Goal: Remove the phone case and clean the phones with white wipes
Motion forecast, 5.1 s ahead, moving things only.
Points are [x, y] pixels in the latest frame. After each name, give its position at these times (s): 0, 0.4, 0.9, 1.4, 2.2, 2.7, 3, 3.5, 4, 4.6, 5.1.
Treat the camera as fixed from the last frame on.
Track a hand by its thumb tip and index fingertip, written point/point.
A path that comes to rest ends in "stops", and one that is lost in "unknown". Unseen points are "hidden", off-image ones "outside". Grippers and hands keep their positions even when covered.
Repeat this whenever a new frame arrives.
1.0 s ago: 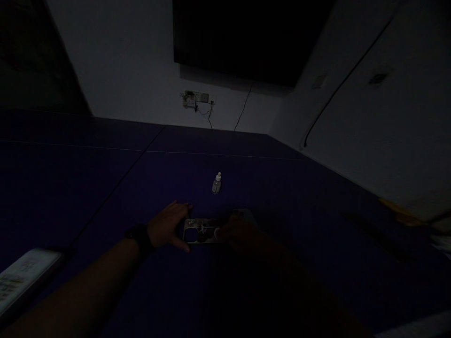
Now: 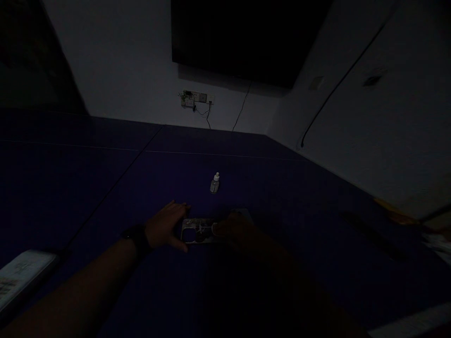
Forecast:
white wipe: [215, 229] [217, 229] [216, 232] [218, 236] [223, 235] [228, 230] [226, 235] [228, 232] [229, 227] [215, 230] [213, 229]
right hand: [226, 238]/[213, 238] [229, 239]/[215, 239] [230, 242]/[216, 244] [231, 243]/[219, 249] [235, 243]/[222, 248] [236, 239]/[223, 241] [236, 242]/[223, 246] [238, 239]/[224, 244] [240, 236]/[226, 240] [229, 239]/[213, 241] [224, 237]/[211, 238]

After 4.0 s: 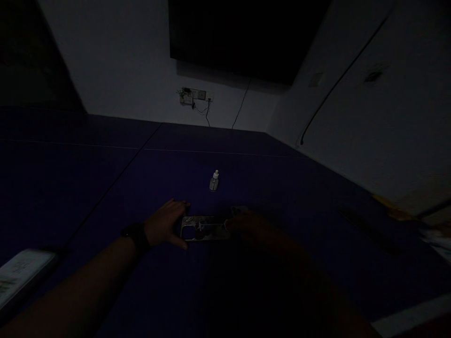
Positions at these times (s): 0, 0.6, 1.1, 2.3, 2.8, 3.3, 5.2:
white wipe: [228, 224] [214, 227] [212, 226] [224, 224] [198, 229] [232, 226] [229, 232]
right hand: [239, 233]/[225, 237] [228, 236]/[212, 238] [223, 234]/[210, 235] [235, 231]/[223, 233] [207, 234]/[196, 238] [241, 233]/[228, 233] [235, 238]/[227, 239]

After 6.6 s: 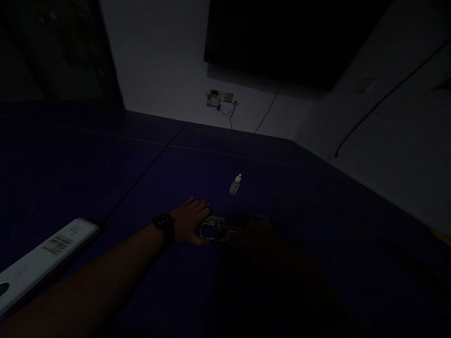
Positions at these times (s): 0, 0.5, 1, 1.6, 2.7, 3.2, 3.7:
white wipe: [230, 236] [223, 234] [248, 237] [236, 231] [218, 225] [211, 227] [205, 230]
right hand: [236, 246]/[223, 241] [233, 244]/[221, 241] [253, 242]/[245, 243] [244, 239]/[234, 236] [225, 234]/[216, 232] unknown

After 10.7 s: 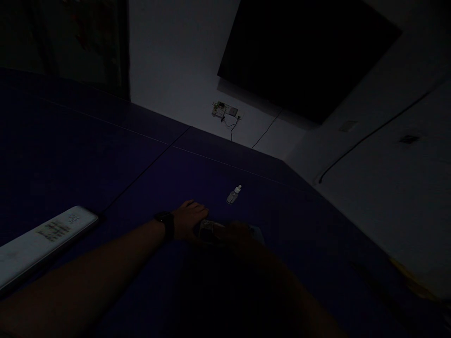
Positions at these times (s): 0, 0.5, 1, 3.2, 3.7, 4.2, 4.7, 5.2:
patterned phone case: [214, 232] [218, 235] [215, 230] [200, 221] stops
blue-gray smartphone: [256, 236] [256, 236] [256, 236] [262, 239] [259, 244] [257, 249] [255, 253] [260, 255]
white wipe: [218, 229] [237, 232] [276, 225] hidden [280, 229] [288, 227] [264, 231] [260, 238]
left hand: [205, 247]/[211, 217] [201, 248]/[209, 217] [192, 221]/[202, 205] [261, 226]/[261, 235] unknown
right hand: [219, 238]/[214, 236] [243, 244]/[232, 237] [280, 228]/[270, 218] unknown

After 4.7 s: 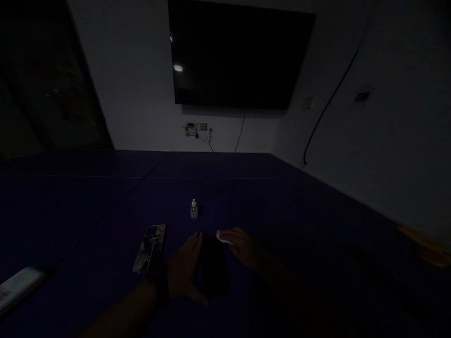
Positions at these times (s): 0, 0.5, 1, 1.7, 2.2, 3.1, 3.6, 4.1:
right hand: [231, 245]/[217, 240] [231, 255]/[213, 248] [232, 255]/[214, 245] [232, 255]/[215, 247] [230, 257]/[212, 250] [229, 254]/[213, 244] [227, 254]/[211, 245] [227, 254]/[212, 248]

